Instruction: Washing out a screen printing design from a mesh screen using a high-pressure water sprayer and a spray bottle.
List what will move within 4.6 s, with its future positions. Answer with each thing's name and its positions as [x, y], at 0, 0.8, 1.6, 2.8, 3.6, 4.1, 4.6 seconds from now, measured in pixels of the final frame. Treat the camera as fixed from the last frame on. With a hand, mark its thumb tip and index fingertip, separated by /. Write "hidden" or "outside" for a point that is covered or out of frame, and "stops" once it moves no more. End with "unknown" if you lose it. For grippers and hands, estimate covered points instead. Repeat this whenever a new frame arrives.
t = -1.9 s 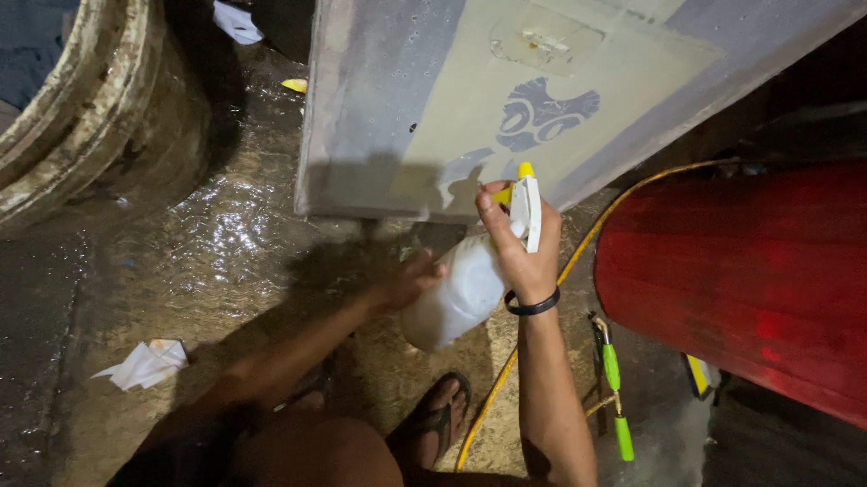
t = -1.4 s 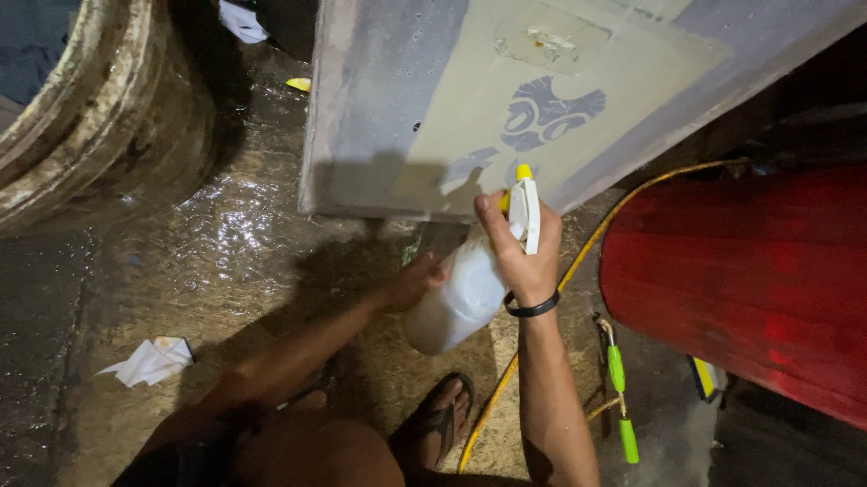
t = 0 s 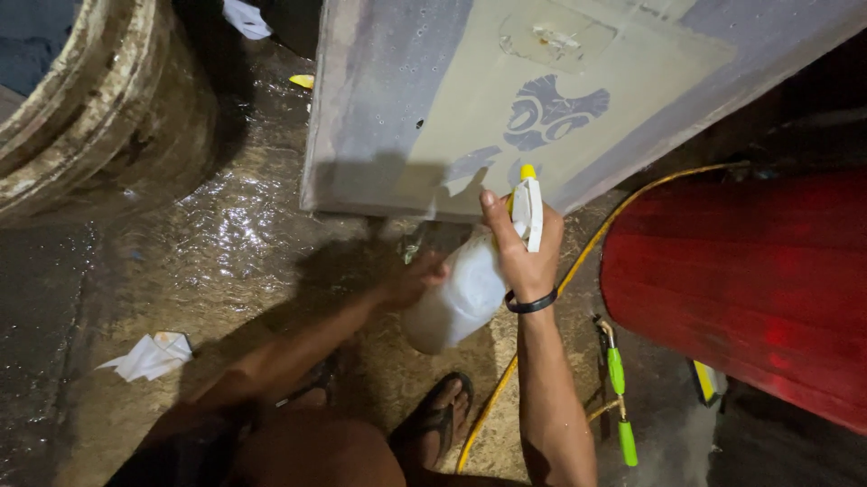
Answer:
white spray bottle with yellow nozzle: [473, 279] [471, 276] [481, 280] [487, 279] [485, 279] [491, 283] [494, 283]
left hand: [453, 281]/[463, 256] [456, 260]/[464, 275] [455, 253]/[467, 265] [491, 269]/[487, 265] [469, 271]/[469, 263] [476, 274]/[471, 261] [493, 278]/[499, 267]
right hand: [484, 197]/[486, 219] [489, 194]/[488, 217] [510, 199]/[508, 219] [511, 204]/[514, 216] [514, 205]/[516, 224] [518, 209]/[521, 212] [517, 214]/[516, 227]

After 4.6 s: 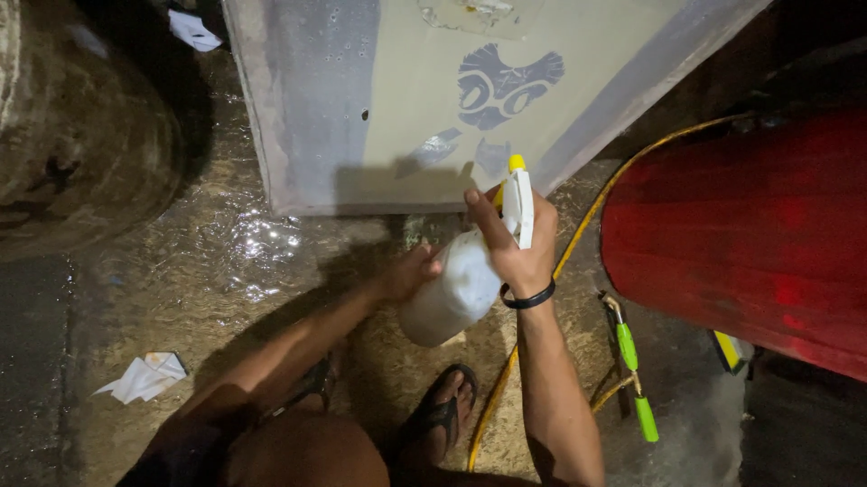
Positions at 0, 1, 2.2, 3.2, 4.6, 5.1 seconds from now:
white spray bottle with yellow nozzle: [466, 272] [467, 271] [481, 265] [482, 272] [444, 297] [429, 301]
left hand: [469, 266]/[479, 254] [469, 265]/[469, 254] [450, 272]/[458, 254] [459, 267]/[459, 253] [435, 320]/[423, 278] [419, 318]/[407, 276]
right hand: [470, 197]/[473, 212] [466, 193]/[474, 199] [497, 179]/[503, 200] [499, 196]/[506, 213] [496, 260]/[514, 251] [494, 266]/[461, 260]

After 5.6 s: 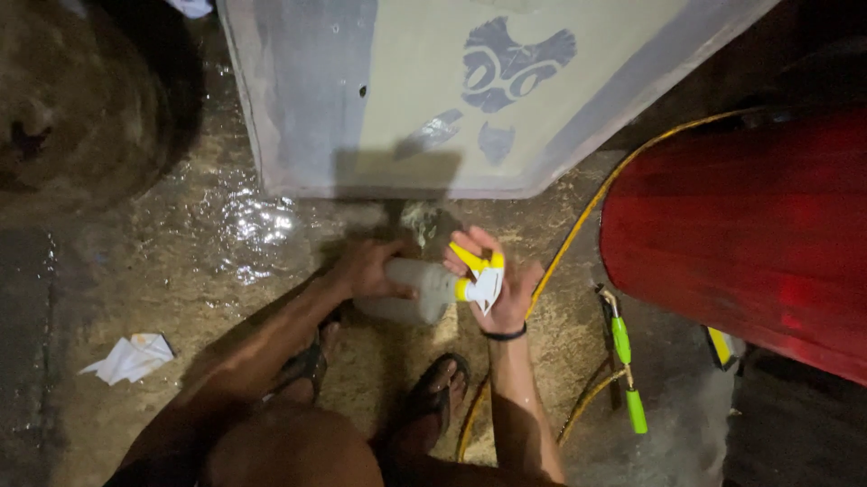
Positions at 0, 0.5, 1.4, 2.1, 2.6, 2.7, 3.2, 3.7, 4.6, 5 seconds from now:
white spray bottle with yellow nozzle: [425, 289] [461, 309] [455, 287] [435, 290] [435, 291] [442, 296] [453, 308] [453, 311] [463, 293] [463, 294]
left hand: [419, 298]/[406, 256] [454, 283]/[468, 280] [464, 256]/[470, 257] [430, 276]/[408, 269] [429, 277]/[417, 274] [434, 275]/[413, 286] [429, 297]/[454, 283] [430, 293]/[453, 278] [494, 261]/[493, 261] [509, 279]/[507, 259]
right hand: [545, 267]/[474, 232] [477, 247]/[493, 221] [471, 222]/[480, 199] [514, 241]/[505, 236] [569, 292]/[497, 220] [518, 287]/[495, 221] [462, 249]/[471, 252] [464, 244]/[471, 233] [461, 261]/[480, 246] [463, 269]/[472, 260]

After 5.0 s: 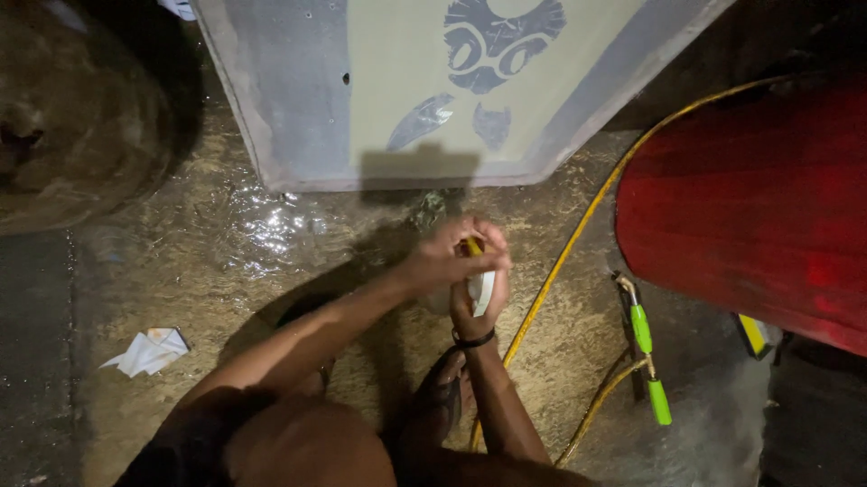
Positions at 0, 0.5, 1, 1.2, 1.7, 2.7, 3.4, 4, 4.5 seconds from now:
white spray bottle with yellow nozzle: [461, 285] [465, 269] [466, 275] [464, 277] [458, 278] [451, 272] [450, 274] [445, 297] [455, 310]
left hand: [504, 269]/[503, 248] [454, 277]/[454, 232] [430, 246]/[461, 226] [417, 257]/[460, 227] [464, 266]/[471, 238] [447, 256]/[457, 238] [447, 257]/[458, 244] [505, 252]/[489, 246] [498, 255]/[511, 262]
right hand: [461, 260]/[470, 250] [480, 217]/[482, 194] [471, 197]/[481, 206] [467, 200]/[472, 215] [465, 208]/[477, 218] [467, 209]/[474, 223] [460, 212]/[471, 224] [442, 271]/[467, 248] [457, 281]/[482, 269]

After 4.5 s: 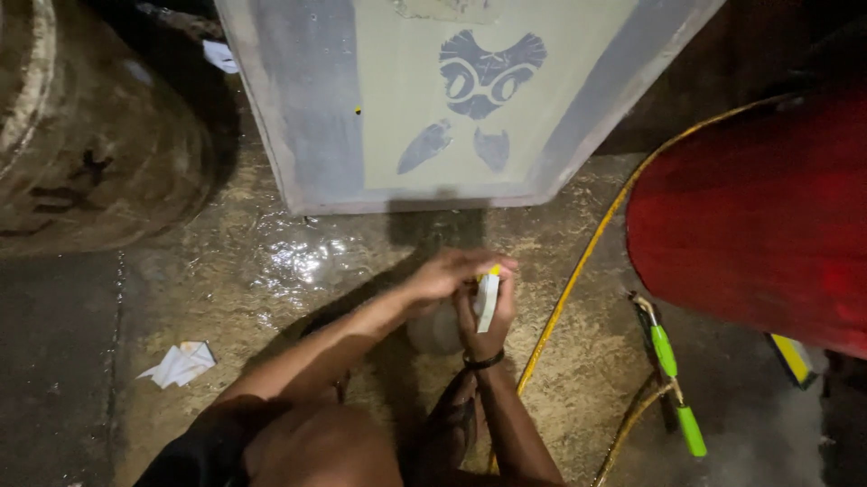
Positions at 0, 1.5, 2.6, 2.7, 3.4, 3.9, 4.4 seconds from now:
white spray bottle with yellow nozzle: [457, 311] [413, 261] [409, 253] stops
left hand: [494, 255]/[507, 263] [428, 316]/[423, 245] [403, 312]/[405, 248] [410, 314]/[411, 252] [406, 309]/[405, 252] stops
right hand: [460, 286]/[484, 274] [396, 193]/[411, 195] [391, 188]/[407, 195] [393, 191]/[408, 204] [401, 191]/[413, 200] [393, 191]/[404, 189] [396, 198]/[410, 205]

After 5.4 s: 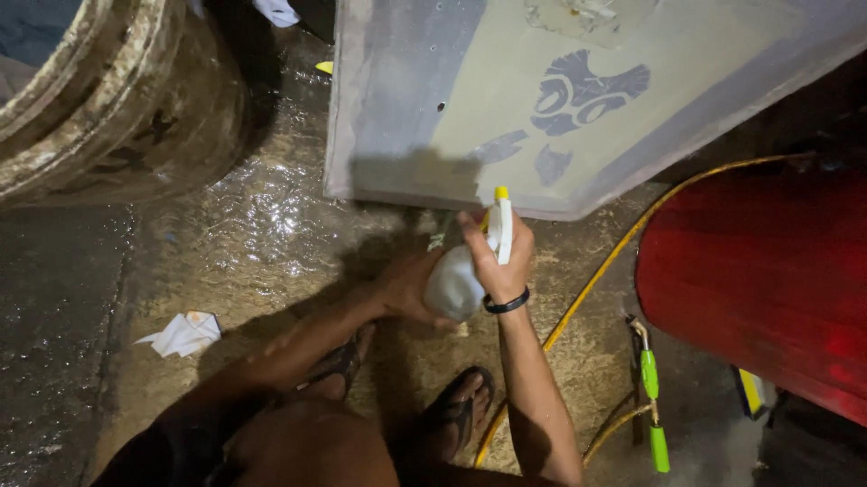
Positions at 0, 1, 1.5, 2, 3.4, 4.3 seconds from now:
white spray bottle with yellow nozzle: [462, 275] [462, 271] [459, 273] [460, 273] [308, 283] [303, 251]
green pressure sprayer wand with yellow hose: [652, 391] [652, 391] [652, 391] [652, 391] [652, 391] [644, 420]
left hand: [465, 337]/[467, 260] [462, 337]/[468, 257] [461, 338]/[468, 257] [461, 332]/[461, 243] [469, 330]/[478, 274] [637, 329]/[615, 311]
right hand: [462, 224]/[474, 229] [460, 219]/[470, 220] [455, 224]/[469, 231] [461, 213]/[472, 220] [667, 347]/[658, 357] [608, 438]/[605, 420]

